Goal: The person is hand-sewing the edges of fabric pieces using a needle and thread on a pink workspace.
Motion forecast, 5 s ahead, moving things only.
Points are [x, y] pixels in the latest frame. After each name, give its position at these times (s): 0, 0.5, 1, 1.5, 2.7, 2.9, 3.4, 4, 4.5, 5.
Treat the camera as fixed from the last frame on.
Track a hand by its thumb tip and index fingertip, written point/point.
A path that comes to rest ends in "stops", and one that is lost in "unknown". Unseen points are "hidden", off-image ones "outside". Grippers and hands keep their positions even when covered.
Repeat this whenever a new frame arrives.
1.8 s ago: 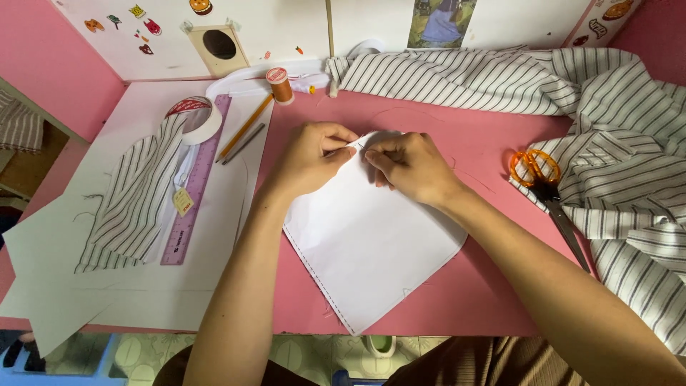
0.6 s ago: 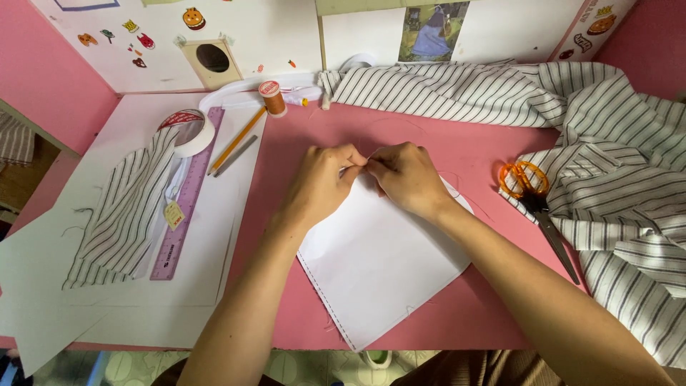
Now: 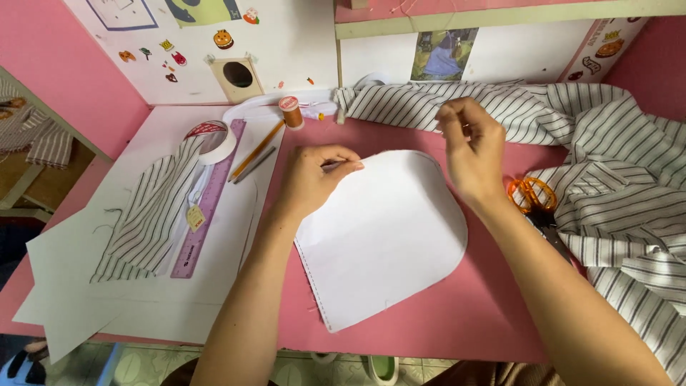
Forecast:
rounded white fabric piece with striped reverse: [377, 234] [384, 185] [377, 159] [373, 174] [373, 169] [373, 168] [375, 167] [375, 153] [379, 143] [366, 144]
sewing needle with orange thread: [438, 114] [447, 111] [413, 142] [423, 135] [394, 149] [394, 148] [390, 151] [382, 149] [379, 151] [391, 154]
left hand: [356, 167]/[363, 160] [388, 172]/[375, 167] [403, 190]/[400, 186] [371, 163]/[375, 162] [372, 156]/[369, 146] [372, 156]/[369, 146] [372, 154]/[372, 147] [367, 158]/[378, 151] [369, 156]/[380, 147] [375, 168]/[391, 164]
right hand: [447, 115]/[436, 121] [449, 115]/[449, 116] [422, 142]/[407, 151] [431, 132]/[421, 150] [399, 150]/[400, 165] [399, 151]/[400, 165] [394, 151]/[396, 165] [386, 149]/[387, 159] [382, 158]/[377, 173] [394, 154]/[394, 158]

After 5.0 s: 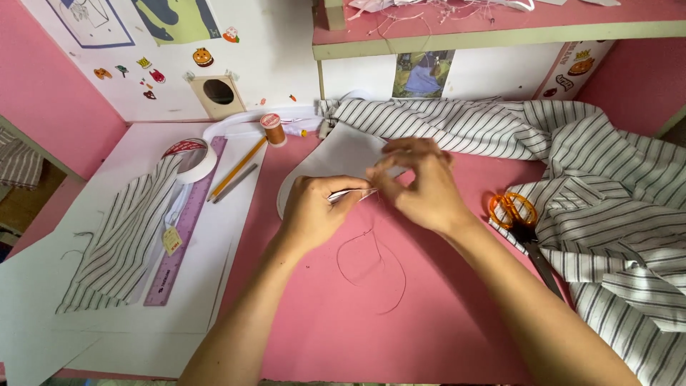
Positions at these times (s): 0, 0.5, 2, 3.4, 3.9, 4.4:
rounded white fabric piece with striped reverse: [345, 166] [358, 183] [253, 110] [398, 258] [387, 265] [380, 273]
sewing needle with orange thread: [370, 176] [449, 128] [580, 124] [397, 150] [368, 183] [359, 199]
left hand: [355, 190]/[370, 186] [358, 212]/[367, 204] [173, 147]/[176, 141] [370, 182]/[388, 189] [350, 199]/[354, 204] [357, 204]/[354, 187]
right hand: [373, 176]/[374, 179] [454, 120]/[441, 133] [575, 136]/[586, 119] [404, 144]/[398, 151] [369, 179]/[373, 190] [362, 199]/[362, 208]

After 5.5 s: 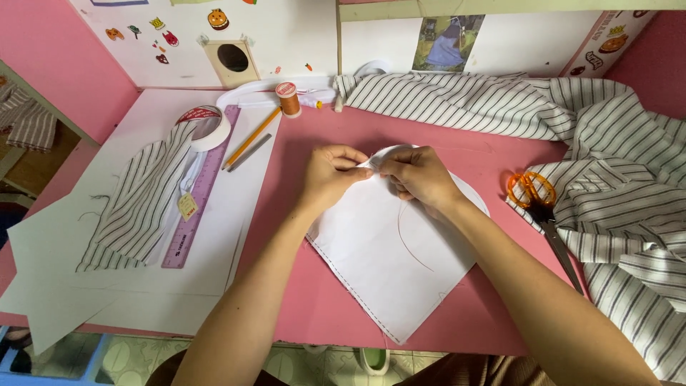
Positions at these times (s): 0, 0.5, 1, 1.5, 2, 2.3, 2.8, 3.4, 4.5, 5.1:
rounded white fabric piece with striped reverse: [391, 244] [394, 245] [385, 229] [393, 232] [391, 232] [390, 222] [360, 210] [395, 266] [376, 284] [358, 281]
sewing needle with orange thread: [377, 170] [371, 166] [366, 159] [375, 156] [362, 162] [357, 150] [343, 171] [324, 197] [219, 175] [111, 177]
left hand: [370, 174]/[368, 158] [366, 173]/[370, 161] [353, 157]/[359, 145] [367, 161]/[375, 151] [366, 155]/[363, 148] [345, 136]/[349, 134] [301, 139]/[305, 138] [317, 200]/[320, 196] [221, 173]/[230, 175] [108, 169]/[115, 171]
right hand: [379, 170]/[379, 178] [377, 166]/[372, 172] [372, 163]/[368, 174] [380, 155]/[375, 165] [367, 160]/[365, 170] [369, 154]/[367, 154] [384, 146]/[375, 150] [336, 226]/[328, 200] [376, 194]/[371, 193] [389, 195]/[383, 193]

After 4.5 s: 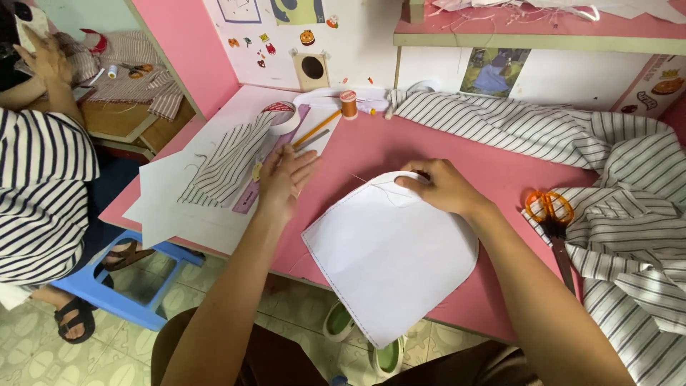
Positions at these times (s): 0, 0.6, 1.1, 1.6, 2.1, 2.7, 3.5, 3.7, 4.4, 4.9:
rounded white fabric piece with striped reverse: [388, 255] [372, 245] [447, 248] [454, 239] [453, 245] [433, 249] [437, 244] [417, 224] [409, 220] [410, 220]
sewing needle with orange thread: [287, 149] [217, 139] [211, 133] [144, 126] [141, 137] [420, 135] [546, 117] [516, 111] [418, 157] [419, 159]
left hand: [289, 148]/[295, 150] [216, 134]/[220, 136] [208, 132]/[208, 133] [157, 127]/[161, 127] [149, 147]/[152, 141] [415, 140]/[421, 136] [409, 191]/[407, 186] [399, 166]/[403, 163] [402, 154]/[407, 150] [401, 155]/[406, 149]
right hand: [401, 182]/[397, 182] [409, 182]/[405, 180] [472, 170]/[467, 160] [475, 168]/[474, 161] [472, 171]/[468, 168] [423, 157]/[424, 135] [554, 120]/[551, 113] [522, 108]/[495, 127] [421, 163]/[433, 183] [422, 161]/[434, 183]

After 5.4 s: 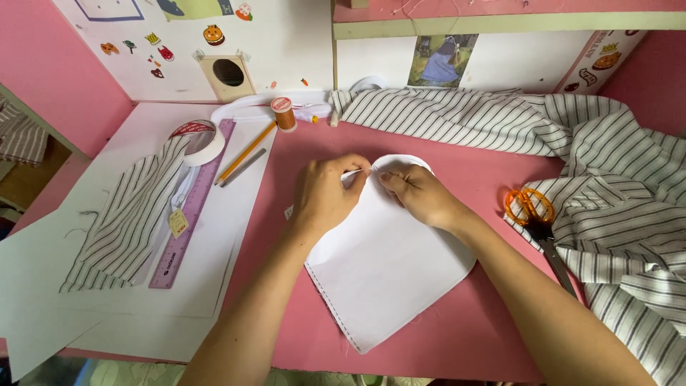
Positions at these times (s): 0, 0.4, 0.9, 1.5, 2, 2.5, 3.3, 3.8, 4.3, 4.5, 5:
rounded white fabric piece with striped reverse: [384, 253] [389, 253] [351, 222] [378, 245] [348, 205] [350, 199] [362, 179] stops
sewing needle with orange thread: [377, 173] [375, 158] [420, 153] [543, 80] [409, 148] [389, 158] stops
left hand: [365, 172]/[368, 168] [368, 170]/[385, 166] [336, 154]/[338, 155] [386, 170]/[395, 174] [354, 147]/[368, 140] [376, 151]/[375, 126] [371, 157]/[374, 138] [371, 156]/[373, 140] stops
right hand: [384, 178]/[404, 204] [385, 167]/[412, 190] [422, 153]/[433, 173] [537, 91]/[519, 114] [408, 144]/[420, 169] [389, 160]/[403, 191] [395, 160]/[403, 190] [394, 160]/[405, 188] [392, 161]/[400, 190] stops

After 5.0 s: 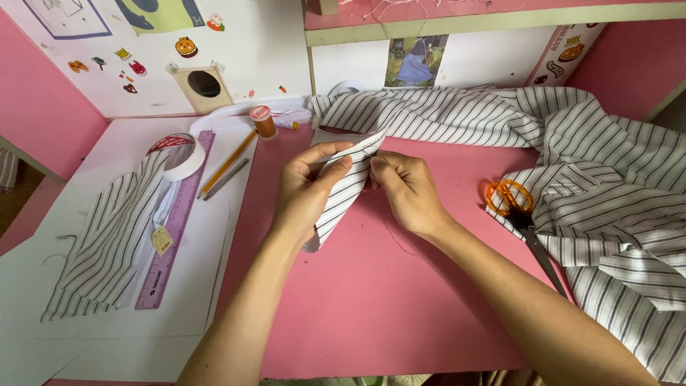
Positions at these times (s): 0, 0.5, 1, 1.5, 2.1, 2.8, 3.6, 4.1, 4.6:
rounded white fabric piece with striped reverse: [344, 186] [340, 165] [337, 169] [328, 162] [355, 250] [359, 259] [349, 221] [361, 236] [338, 213]
sewing needle with orange thread: [371, 159] [363, 162] [360, 158] [348, 153] [366, 170] [358, 170] [439, 109] [395, 125] [381, 173]
left hand: [348, 162]/[351, 148] [344, 170]/[351, 157] [352, 174]/[366, 163] [354, 170]/[362, 164] [355, 180]/[349, 176] [346, 180]/[343, 177] [328, 157]/[322, 160] [349, 167]/[343, 166] [305, 158]/[299, 162]
right hand: [372, 162]/[381, 192] [369, 167]/[374, 193] [365, 158]/[372, 190] [368, 157]/[361, 167] [381, 163]/[376, 169] [359, 173]/[370, 176] [445, 113]/[436, 113] [402, 123]/[393, 122] [390, 183]/[378, 188]

